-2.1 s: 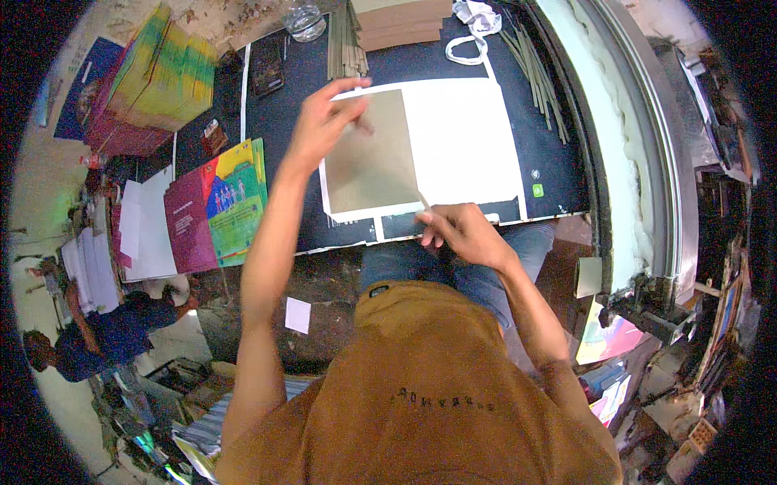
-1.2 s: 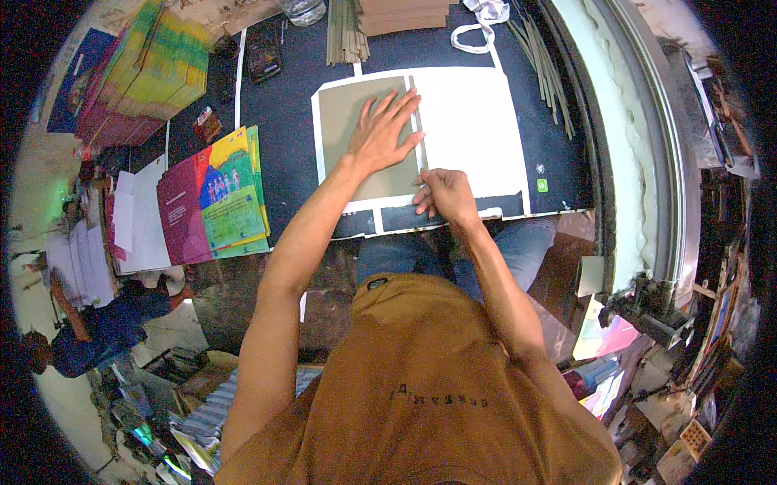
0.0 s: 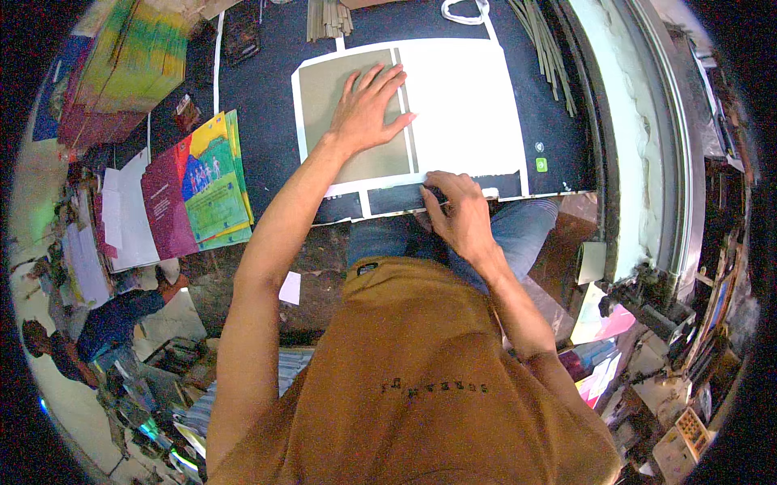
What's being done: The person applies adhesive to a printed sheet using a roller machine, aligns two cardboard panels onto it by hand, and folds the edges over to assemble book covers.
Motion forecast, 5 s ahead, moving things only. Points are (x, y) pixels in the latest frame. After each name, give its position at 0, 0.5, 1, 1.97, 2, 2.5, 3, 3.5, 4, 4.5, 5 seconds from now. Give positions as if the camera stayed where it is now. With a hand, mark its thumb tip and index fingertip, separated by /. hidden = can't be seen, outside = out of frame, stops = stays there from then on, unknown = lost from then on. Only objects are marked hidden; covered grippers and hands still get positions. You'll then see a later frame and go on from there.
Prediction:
grey cardboard panel: hidden hidden outside (497, 90) (489, 96) (462, 104) stops
left hand: (413, 116)/(402, 76) (411, 118)/(403, 77) (397, 4)/outside (411, 69)/(379, 35) (417, 87)/(387, 49) (429, 127)/(415, 86) (427, 127)/(414, 85) (423, 125)/(412, 83) (423, 134)/(414, 91) (417, 127)/(409, 86) unknown
right hand: (427, 196)/(430, 184) (414, 200)/(417, 182) (492, 217)/(500, 204) (529, 84)/(541, 77) (522, 88)/(533, 81) (490, 93)/(511, 87) (488, 99)/(515, 86) (432, 98)/(452, 60) (425, 102)/(444, 67) (431, 103)/(458, 72) (434, 108)/(464, 78)

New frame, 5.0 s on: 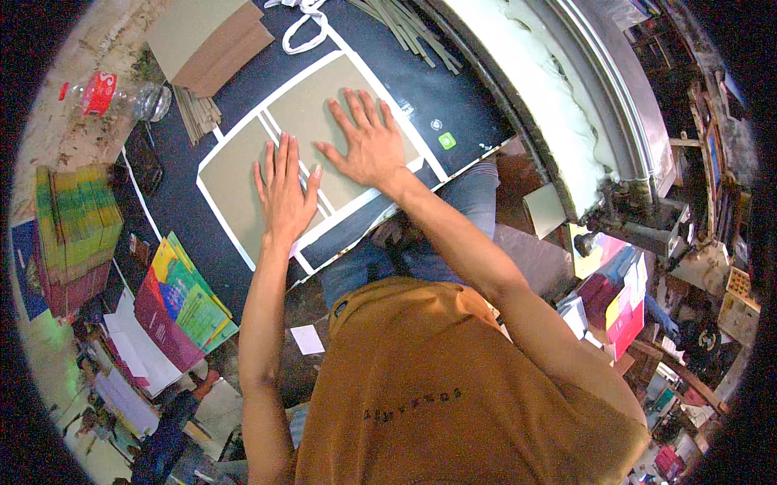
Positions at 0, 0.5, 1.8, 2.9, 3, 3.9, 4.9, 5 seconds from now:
right hand: (321, 145)/(334, 100) (322, 144)/(334, 97) (305, 115)/(312, 78) (314, 107)/(320, 66) (294, 119)/(302, 76) (268, 141)/(279, 93) (341, 176)/(320, 121) (370, 215)/(340, 165)

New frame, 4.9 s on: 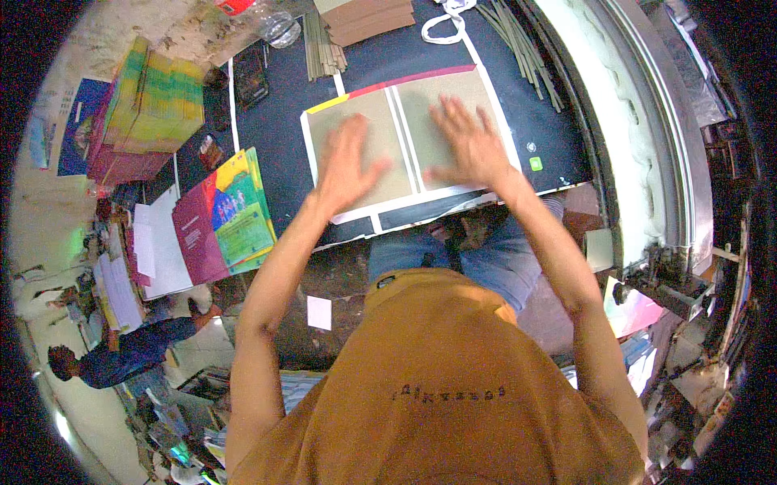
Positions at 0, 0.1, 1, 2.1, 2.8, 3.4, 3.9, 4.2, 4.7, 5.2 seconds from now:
printed cover sheet with white back: (406, 137) (406, 137) (417, 131) (413, 130) (420, 127) (416, 128) (411, 145) (426, 169) (428, 172) (429, 164)
grey cardboard panel: (358, 150) (358, 150) (358, 150) (358, 150) (358, 150) (365, 131) (352, 136) (371, 138) (359, 137) (397, 136)
grey cardboard panel: (454, 129) (454, 129) (454, 129) (454, 129) (454, 129) (465, 128) (460, 158) (456, 208) (456, 198) (478, 196)
thin cardboard spine strip: (404, 137) (404, 137) (404, 137) (404, 137) (404, 137) (414, 127) (404, 145) (415, 170) (406, 165) (436, 164)
left hand: (389, 166)/(362, 125) (419, 218)/(400, 160) (431, 186)/(431, 148) (406, 163)/(394, 141) (445, 148)/(433, 118) (442, 146)/(430, 126) (392, 157)/(369, 135) (363, 179)/(323, 176) (361, 170)/(324, 162) (321, 157)/(317, 161)
right hand: (438, 162)/(440, 107) (449, 206)/(443, 151) (491, 187)/(491, 167) (416, 155)/(434, 121) (475, 106)/(483, 97) (419, 97)/(424, 59) (419, 111)/(426, 85) (404, 109)/(420, 69) (386, 110)/(397, 67) (397, 88)/(396, 71)

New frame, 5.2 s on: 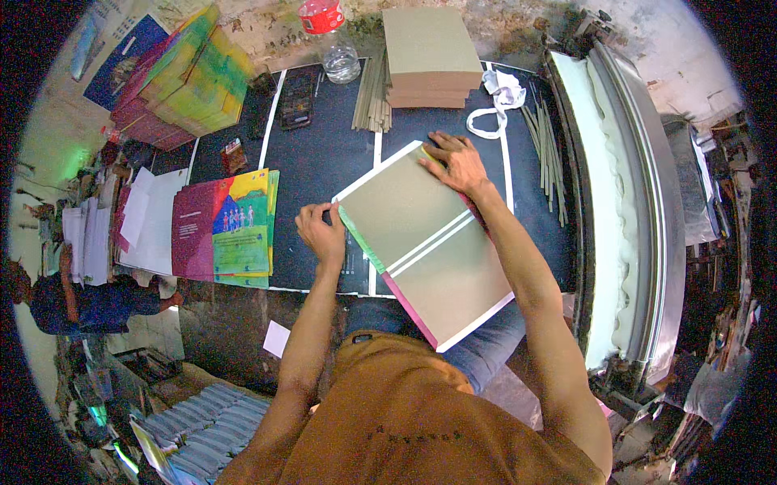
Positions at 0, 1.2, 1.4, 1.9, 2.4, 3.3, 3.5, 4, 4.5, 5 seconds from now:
printed cover sheet with white back: (431, 242) (437, 253) (441, 253) (437, 257) (429, 262) (434, 261) (434, 259) (442, 252) (450, 252) (429, 250)
grey cardboard panel: (402, 204) (402, 204) (402, 204) (402, 204) (402, 204) (402, 204) (402, 204) (422, 215) (425, 219) (439, 300)
grey cardboard panel: (458, 281) (458, 281) (458, 281) (458, 281) (458, 281) (458, 281) (458, 281) (479, 282) (485, 283) (459, 209)
thin cardboard spine strip: (431, 242) (431, 242) (431, 242) (431, 242) (431, 242) (431, 242) (431, 242) (449, 249) (454, 254) (443, 254)
left hand: (335, 204)/(330, 206) (413, 201)/(381, 184) (413, 201)/(382, 182) (404, 220)/(375, 195) (401, 196)/(383, 165) (396, 219)/(378, 200) (344, 155)/(339, 160) (375, 177)/(356, 154) (477, 194)/(466, 178) (376, 261)/(356, 266)
right hand: (424, 163)/(427, 146) (409, 182)/(423, 121) (409, 187)/(407, 149) (412, 189)/(410, 157) (407, 191)/(403, 167) (422, 177)/(420, 160) (416, 176)/(417, 156) (379, 236)/(385, 206) (423, 292)/(466, 262) (426, 230)/(441, 198)

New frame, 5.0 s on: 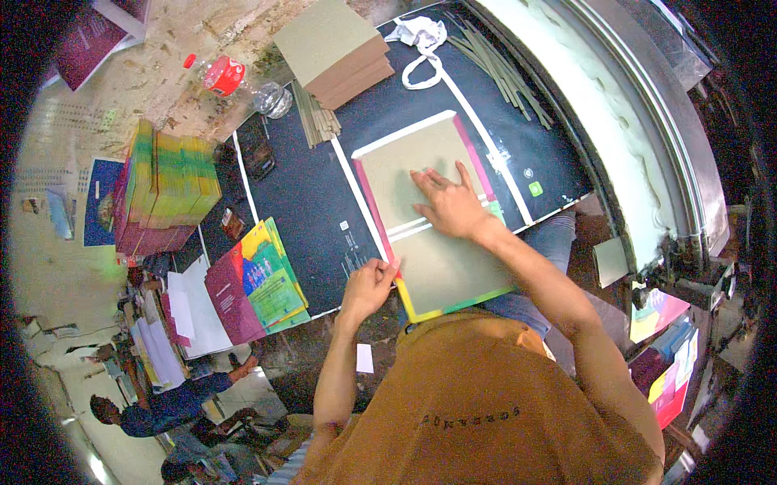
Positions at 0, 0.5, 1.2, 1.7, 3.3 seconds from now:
printed cover sheet with white back: (433, 219) (439, 225) (439, 217) (441, 218) (445, 232)
grey cardboard panel: (419, 173) (393, 176) (413, 180) stops
left hand: (388, 253)/(376, 266) (391, 184)/(350, 175) (354, 166)/(346, 167) (355, 164)/(346, 164) (431, 156)/(410, 140)
right hand: (420, 203)/(419, 166) (436, 154)/(460, 115) (447, 137)/(452, 117) (443, 134)/(454, 113) (434, 148)/(454, 90)

